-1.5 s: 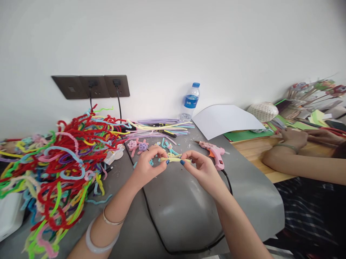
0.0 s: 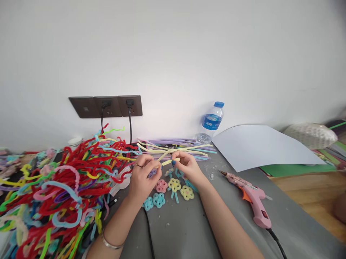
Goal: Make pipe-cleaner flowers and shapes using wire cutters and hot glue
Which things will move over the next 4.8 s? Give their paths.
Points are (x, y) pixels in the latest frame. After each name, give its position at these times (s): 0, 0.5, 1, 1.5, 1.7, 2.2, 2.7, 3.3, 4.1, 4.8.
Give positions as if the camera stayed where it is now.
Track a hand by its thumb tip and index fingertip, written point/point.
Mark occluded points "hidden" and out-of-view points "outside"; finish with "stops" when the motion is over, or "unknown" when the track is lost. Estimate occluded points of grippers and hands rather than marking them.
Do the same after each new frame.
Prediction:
left hand: (156, 165)/(160, 167) (155, 164)/(159, 166) (155, 163)/(159, 166) (158, 163)/(160, 163) (158, 164)/(160, 164) (157, 164)/(160, 164) (158, 164)/(161, 165) (157, 164)/(161, 165) (157, 164)/(161, 164) (156, 163)/(157, 161)

